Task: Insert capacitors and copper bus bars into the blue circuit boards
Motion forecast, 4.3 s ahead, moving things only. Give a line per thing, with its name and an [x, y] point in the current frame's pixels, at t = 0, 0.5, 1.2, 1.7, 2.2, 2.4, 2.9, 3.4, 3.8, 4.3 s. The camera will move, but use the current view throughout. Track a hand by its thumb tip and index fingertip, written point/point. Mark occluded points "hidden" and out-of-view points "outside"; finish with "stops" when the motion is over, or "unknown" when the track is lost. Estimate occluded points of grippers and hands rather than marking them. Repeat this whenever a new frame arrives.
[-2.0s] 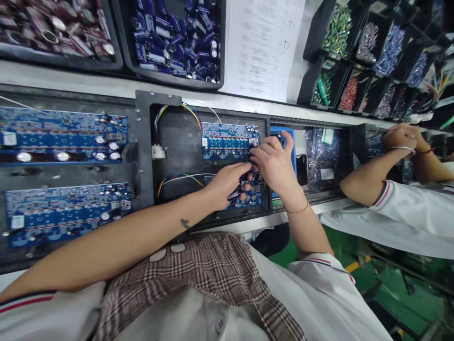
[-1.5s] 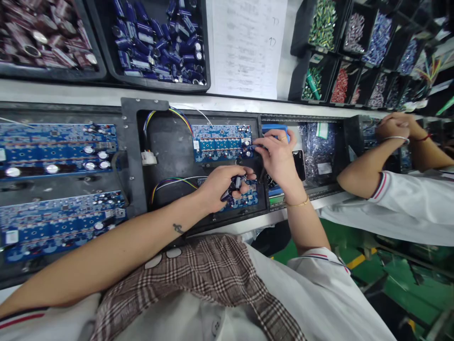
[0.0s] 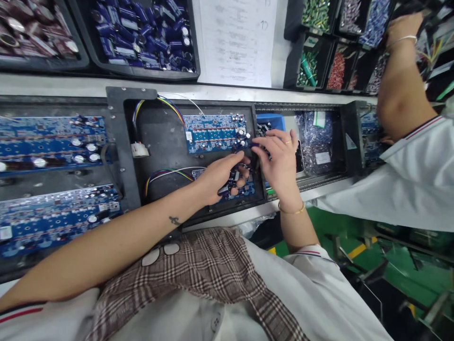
handful of blue capacitors: [233, 180] [227, 200] [227, 198] [239, 239] [232, 231] [229, 227] [232, 229] [231, 234] [230, 228] [232, 233]
blue capacitor: hidden hidden [241, 175] [247, 182] stops
blue capacitor: hidden hidden hidden hidden hidden hidden [250, 206] [249, 196] [245, 195] [253, 191]
left hand: [245, 154]/[249, 164] [239, 174]/[241, 182] [235, 172]/[240, 187] [259, 223]/[263, 229] [251, 209]/[252, 213] [249, 207]/[245, 214] [246, 205]/[248, 211] [245, 213]/[250, 217] [244, 203]/[243, 218] [248, 214]/[254, 218]
right hand: [254, 150]/[249, 146] [251, 143]/[253, 140] [248, 166]/[241, 157] [252, 188]/[245, 181] [254, 188]/[243, 183] [252, 188]/[244, 183] [254, 208]/[246, 196] [253, 198]/[248, 191] [253, 203]/[244, 191] [263, 190]/[254, 184]

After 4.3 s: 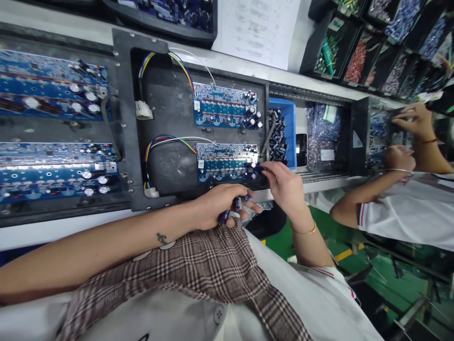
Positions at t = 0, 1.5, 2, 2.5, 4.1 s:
right hand: [267, 170]/[258, 164] [270, 180]/[269, 175] [269, 178]/[268, 174] [258, 186]/[257, 178] [257, 98]/[255, 98]

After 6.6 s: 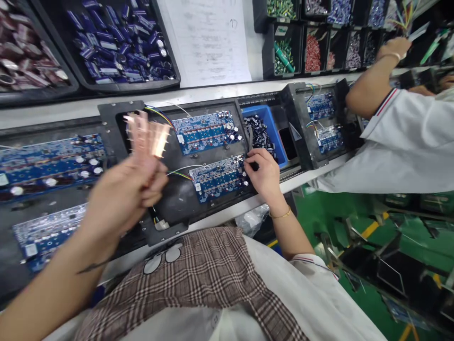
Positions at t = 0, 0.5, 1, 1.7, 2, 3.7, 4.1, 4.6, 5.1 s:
bundle of copper bus bars: [147, 140] [177, 159] [151, 158] outside hidden hidden hidden hidden hidden
left hand: [167, 160]/[171, 176] [191, 171]/[189, 171] [168, 173]/[174, 176] outside unknown
right hand: [248, 161]/[245, 164] [207, 162]/[205, 165] [199, 140]/[191, 144] [89, 246]/[68, 225] [87, 282]/[51, 286] outside outside [40, 193]/[48, 193] outside

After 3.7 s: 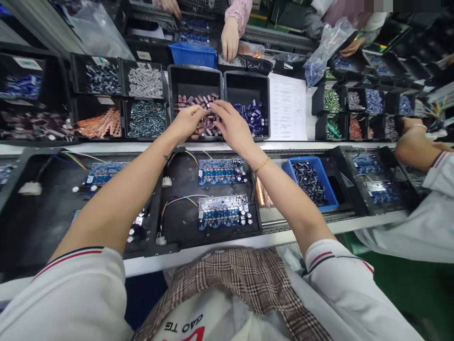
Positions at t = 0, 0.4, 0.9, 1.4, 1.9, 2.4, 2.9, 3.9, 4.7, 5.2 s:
handful of brown capacitors: hidden [204, 194] [206, 219] [204, 212] [201, 217] [190, 209] [188, 213] hidden hidden hidden
handful of brown capacitors: hidden hidden hidden hidden hidden hidden hidden hidden [202, 109] [228, 131]
right hand: [218, 119]/[208, 110] [233, 179]/[224, 180] [229, 178]/[225, 180] [221, 185]/[214, 182] [217, 179]/[211, 178] [216, 180]/[209, 180] [200, 184]/[198, 186] [201, 180]/[196, 181] [210, 178]/[200, 175] [352, 191]/[359, 188]

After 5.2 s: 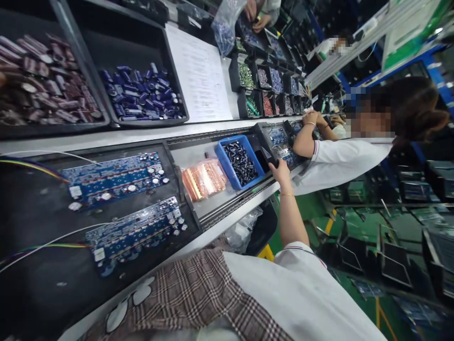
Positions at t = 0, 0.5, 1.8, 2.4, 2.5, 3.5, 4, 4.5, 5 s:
handful of brown capacitors: [110, 120] [174, 155] [228, 178] [231, 179] [229, 180] [219, 177] [159, 173] hidden hidden
black tray with two circuit boards: [278, 147] [239, 166] [220, 166] stops
right hand: [271, 164]/[275, 161] [215, 197]/[218, 191] [238, 154]/[233, 156] [231, 156]/[225, 158] [230, 155]/[224, 158] [227, 169]/[220, 168] [220, 159]/[214, 159] [218, 162]/[213, 162] [175, 111]/[169, 114]

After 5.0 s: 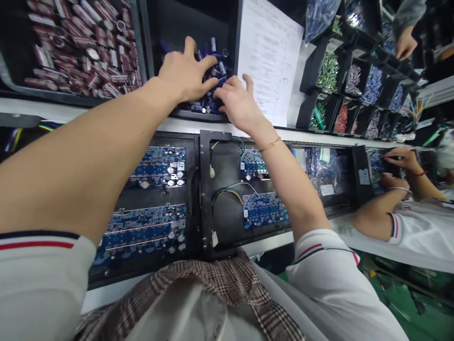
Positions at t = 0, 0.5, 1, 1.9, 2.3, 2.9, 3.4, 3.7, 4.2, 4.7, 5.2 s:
handful of blue capacitors: hidden hidden [210, 62] [270, 197] [271, 198] [269, 199] [270, 196] [270, 194] [272, 197] [273, 195] [276, 207]
left hand: [221, 83]/[220, 59] [215, 81]/[217, 64] [216, 30]/[239, 38] [280, 183]/[283, 189] [281, 180]/[284, 188] [279, 190]/[282, 187] [281, 185]/[283, 184] [280, 184]/[282, 186] [282, 185]/[287, 187] [283, 184]/[283, 188] [283, 195]/[288, 201]
right hand: [221, 104]/[215, 105] [287, 149]/[285, 144] [287, 166]/[280, 164] [288, 167]/[275, 166] [290, 185]/[281, 178] [292, 176]/[284, 174] [292, 174]/[281, 172] [290, 178]/[280, 172] [292, 167]/[286, 165] [292, 169]/[283, 166] [297, 176]/[292, 170]

